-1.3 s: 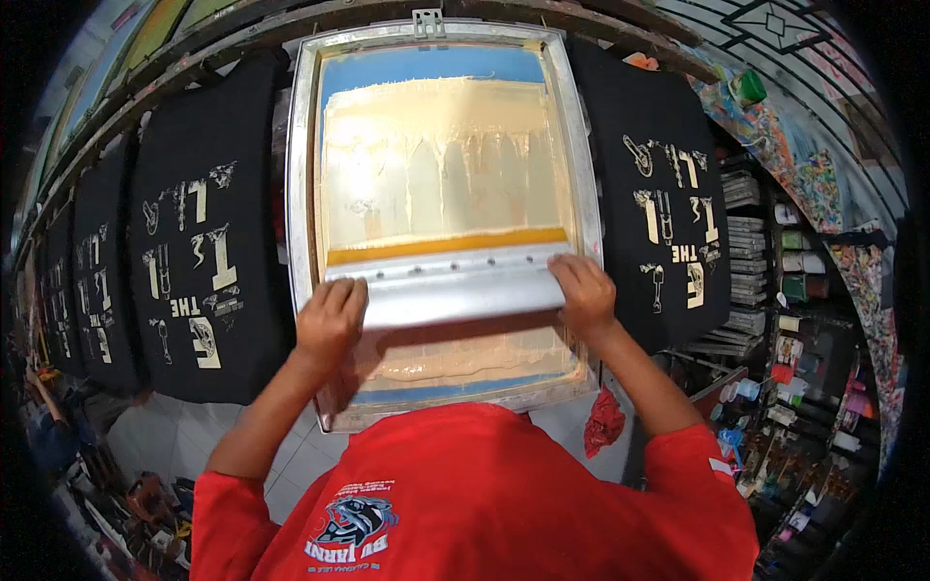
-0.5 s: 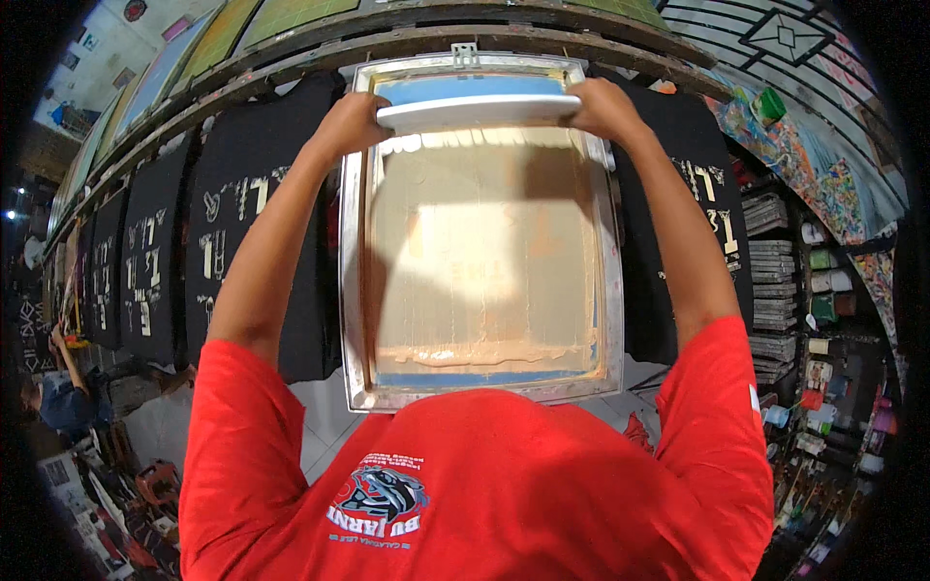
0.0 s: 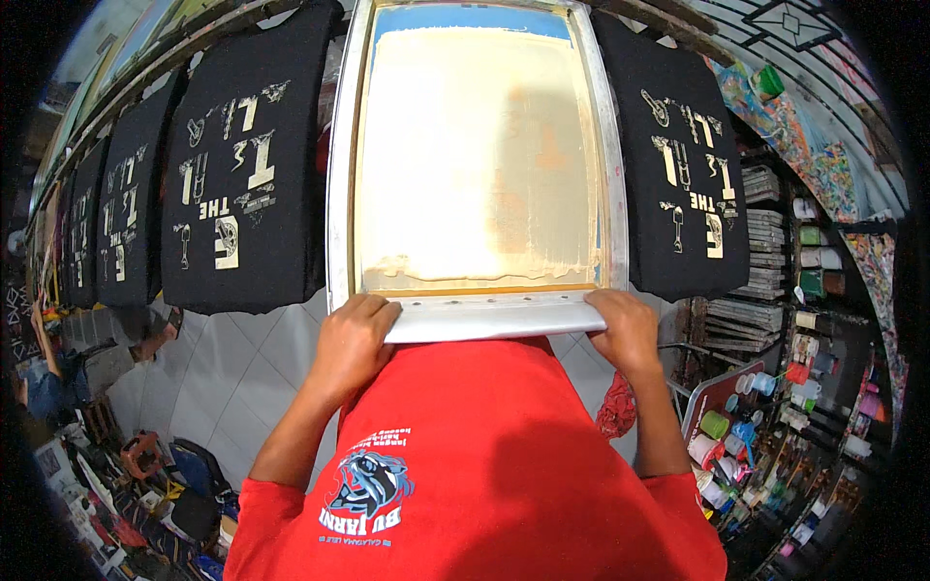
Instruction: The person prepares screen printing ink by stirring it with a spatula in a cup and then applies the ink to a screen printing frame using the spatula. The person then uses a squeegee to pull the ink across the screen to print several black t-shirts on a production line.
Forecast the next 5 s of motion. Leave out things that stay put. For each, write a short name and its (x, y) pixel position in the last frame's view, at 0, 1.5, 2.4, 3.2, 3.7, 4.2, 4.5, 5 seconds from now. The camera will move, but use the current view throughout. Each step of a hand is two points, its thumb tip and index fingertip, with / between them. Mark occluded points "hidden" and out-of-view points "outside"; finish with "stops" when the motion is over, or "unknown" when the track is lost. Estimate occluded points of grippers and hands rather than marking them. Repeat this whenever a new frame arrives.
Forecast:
aluminium squeegee with yellow blade: (488, 314) (483, 54) (493, 308) (486, 300) (448, 322) (245, 326) (227, 306) (240, 303)
aluminium screen printing frame: (478, 145) (478, 145) (478, 145) (476, 142) (445, 141) (248, 169) (238, 165) (256, 162)
left hand: (386, 343)/(394, 308) (398, 78)/(396, 55) (393, 333)/(402, 302) (332, 265)/(336, 274) (284, 279)/(294, 286) (167, 298)/(178, 299) (161, 281)/(172, 290) (174, 271)/(182, 274)
right hand: (599, 323)/(592, 294) (573, 74)/(559, 59) (591, 308)/(587, 290) (622, 261)/(605, 260) (628, 284)/(613, 282) (394, 280)/(400, 292) (360, 265)/(370, 279) (366, 267)/(375, 281)

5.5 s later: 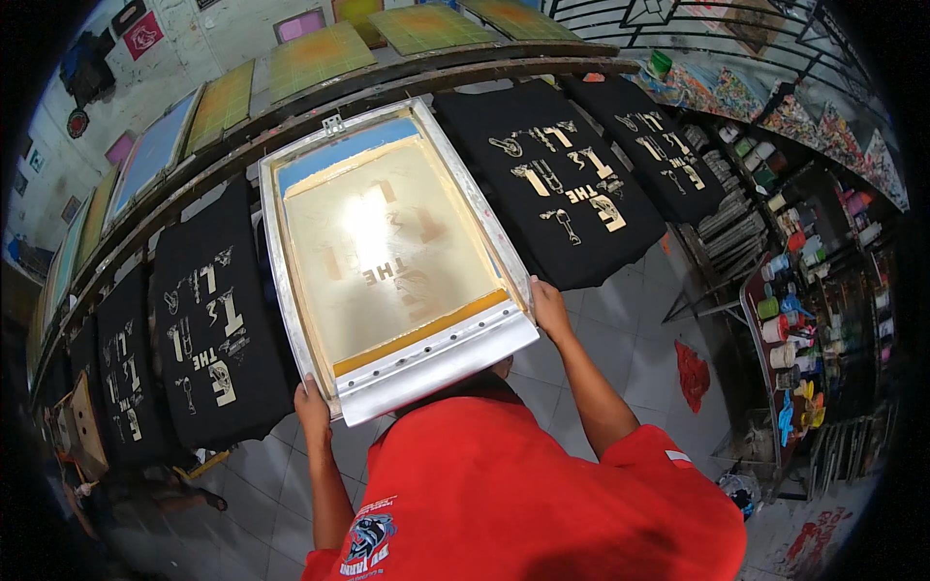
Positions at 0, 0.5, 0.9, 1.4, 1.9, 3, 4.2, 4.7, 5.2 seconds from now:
aluminium squeegee with yellow blade: (433, 360) (429, 363) (426, 361) (434, 359) (417, 355) (350, 166) (412, 330) (423, 355) (391, 271)
left hand: (307, 375)/(318, 380) (289, 390)/(300, 383) (290, 394)/(303, 389) (305, 388)/(313, 385) (315, 380)/(318, 383) (290, 204)/(291, 188) (336, 370)/(332, 350) (352, 397)/(348, 374) (321, 316)/(322, 286)
right hand: (534, 276)/(528, 294) (525, 288)/(510, 295) (518, 296)/(510, 305) (523, 333)/(525, 306) (508, 338)/(493, 316) (418, 147)/(411, 138) (494, 304)/(487, 287) (500, 323)/(491, 312) (462, 234)/(450, 226)

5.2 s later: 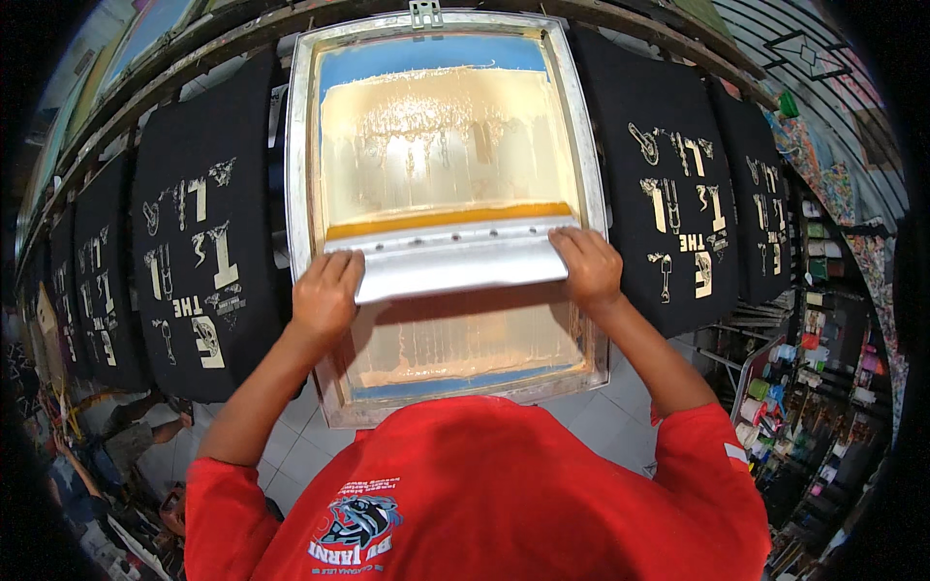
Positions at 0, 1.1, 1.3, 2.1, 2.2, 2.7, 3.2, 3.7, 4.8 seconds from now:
aluminium squeegee with yellow blade: (456, 257) (468, 300) (471, 387) (473, 385) (472, 381) (459, 248) (439, 66) (475, 343) (473, 372)
left hand: (347, 288)/(357, 253) (344, 336)/(347, 310) (367, 417)/(370, 393) (377, 411)/(378, 391) (376, 405)/(380, 390) (354, 282)/(361, 250) (341, 92)/(342, 72) (368, 384)/(371, 356) (404, 411)/(393, 388)
right hand: (565, 250)/(555, 234) (585, 301)/(587, 279) (576, 385)/(576, 366) (572, 383)/(571, 368) (569, 376)/(566, 362) (567, 250)/(558, 227) (532, 80)/(534, 61) (587, 347)/(584, 324) (552, 388)/(561, 357)

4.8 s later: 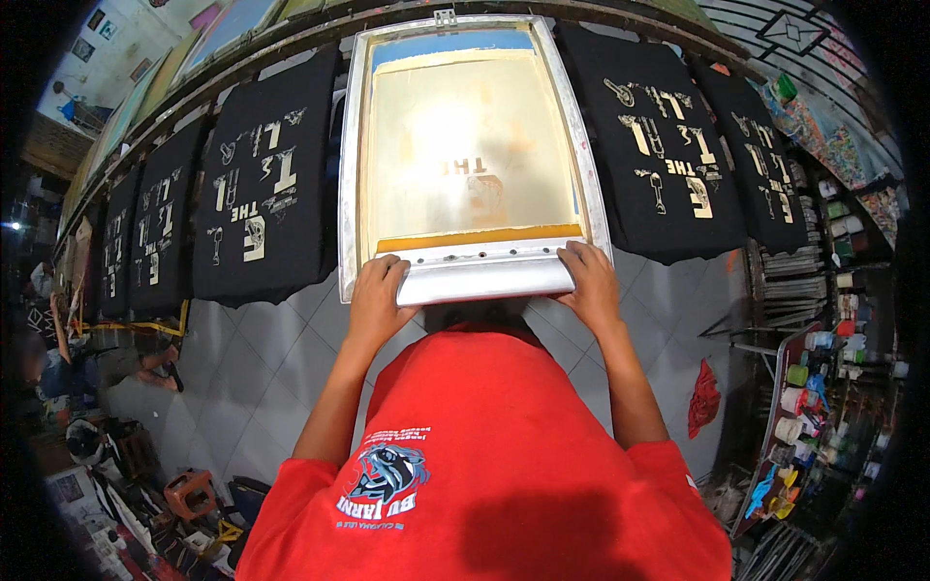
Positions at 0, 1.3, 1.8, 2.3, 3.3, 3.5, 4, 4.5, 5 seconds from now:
aluminium squeegee with yellow blade: (482, 269) (435, 272) (257, 301) (253, 299) (261, 289) (263, 287) (270, 288) (253, 288) (243, 285)
aluminium screen printing frame: (468, 148) (423, 134) (272, 179) (270, 187) (278, 180) (280, 177) (290, 178) (273, 182) (272, 181)
left hand: (415, 300)/(406, 265) (305, 257)/(302, 269) (191, 287)/(198, 289) (197, 282)/(203, 288) (204, 279)/(208, 285) (205, 278)/(210, 285) (211, 276)/(215, 281) (203, 282)/(208, 283) (199, 281)/(207, 279)
right hand: (561, 295)/(562, 251) (594, 240)/(589, 242) (362, 271)/(370, 272) (352, 275)/(363, 277) (364, 257)/(374, 268) (366, 254)/(376, 266) (374, 253)/(387, 258) (302, 325)/(298, 294) (297, 302)/(284, 279)

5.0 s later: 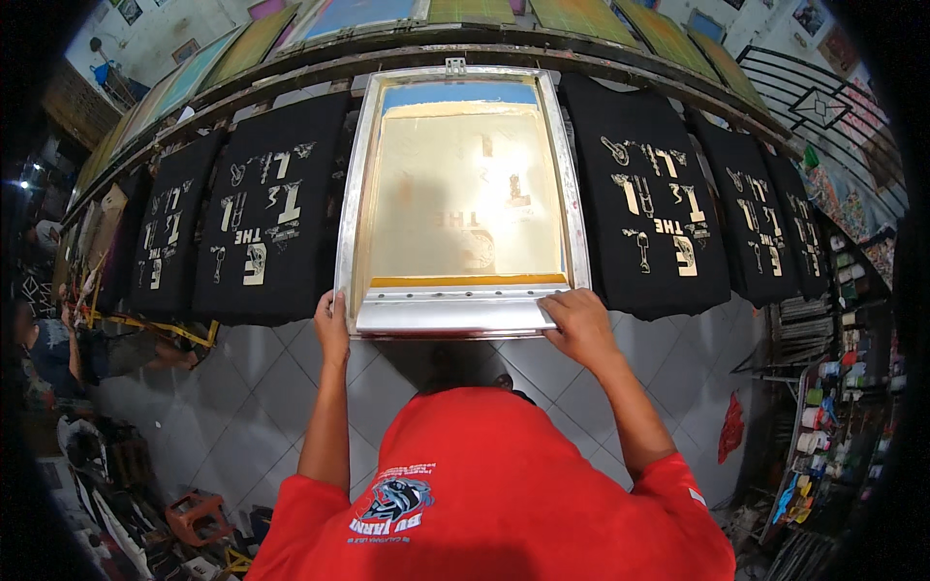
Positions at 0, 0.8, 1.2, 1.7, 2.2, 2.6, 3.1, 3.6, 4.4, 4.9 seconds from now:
aluminium squeegee with yellow blade: (465, 305) (468, 287) (468, 139) (464, 126) (463, 272) (466, 268) (465, 281) (465, 167) (467, 296) (465, 286)
left hand: (338, 292)/(341, 291) (395, 301)/(394, 262) (382, 145)/(391, 129) (393, 135)/(390, 129) (374, 283)/(376, 272) (373, 281)/(380, 260) (378, 298)/(386, 275) (388, 178)/(398, 160) (372, 311)/(382, 287) (376, 305)/(382, 285)
right hand: (549, 330)/(545, 304) (554, 297)/(552, 274) (548, 149)/(545, 132) (536, 134)/(536, 123) (550, 281)/(554, 268) (546, 281)/(553, 264) (549, 278)/(545, 268) (538, 173)/(533, 155) (555, 305)/(560, 292) (548, 297)/(547, 274)

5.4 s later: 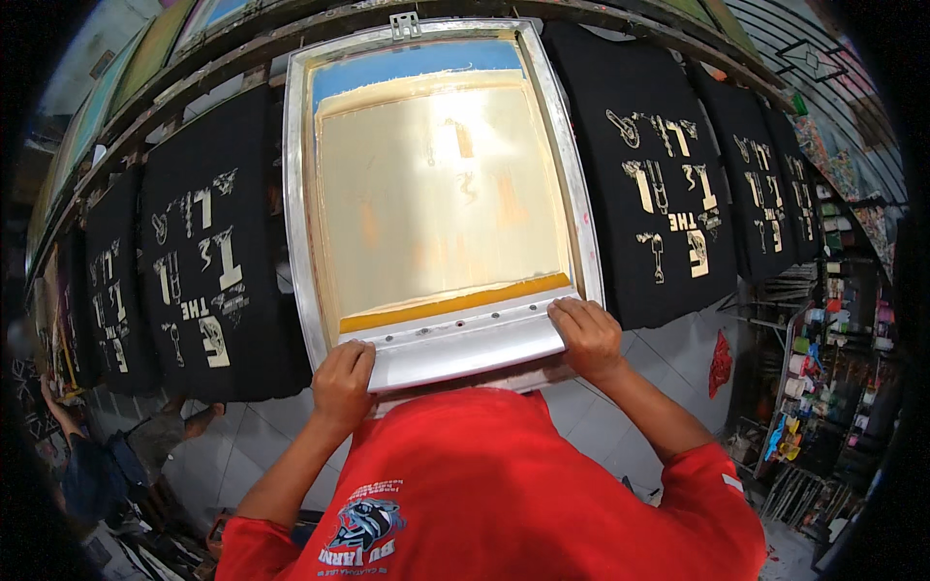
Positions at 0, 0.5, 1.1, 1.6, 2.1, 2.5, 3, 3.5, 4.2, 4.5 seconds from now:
aluminium squeegee with yellow blade: (462, 336) (429, 160) (416, 88) (472, 353) (472, 359) (470, 361) (470, 354) (389, 388) (232, 369) (235, 365)
aluminium screen printing frame: (436, 196) (436, 196) (436, 196) (436, 196) (436, 196) (436, 196) (435, 200) (350, 211) (216, 233) (220, 229)
left hand: (366, 369)/(370, 348) (331, 205)/(337, 170) (311, 127)/(318, 111) (373, 396)/(380, 373) (399, 414)/(390, 384) (344, 383)/(309, 366) (316, 350)/(319, 357) (246, 376)/(252, 378) (152, 351)/(167, 354) (155, 345)/(168, 347)
right hand: (563, 321)/(557, 309) (524, 155)/(519, 137) (514, 99)/(523, 79) (579, 355)/(574, 336) (551, 380)/(558, 349) (587, 344)/(611, 316) (611, 297)/(601, 298) (553, 336)/(547, 342) (311, 341)/(323, 339) (312, 339)/(325, 334)

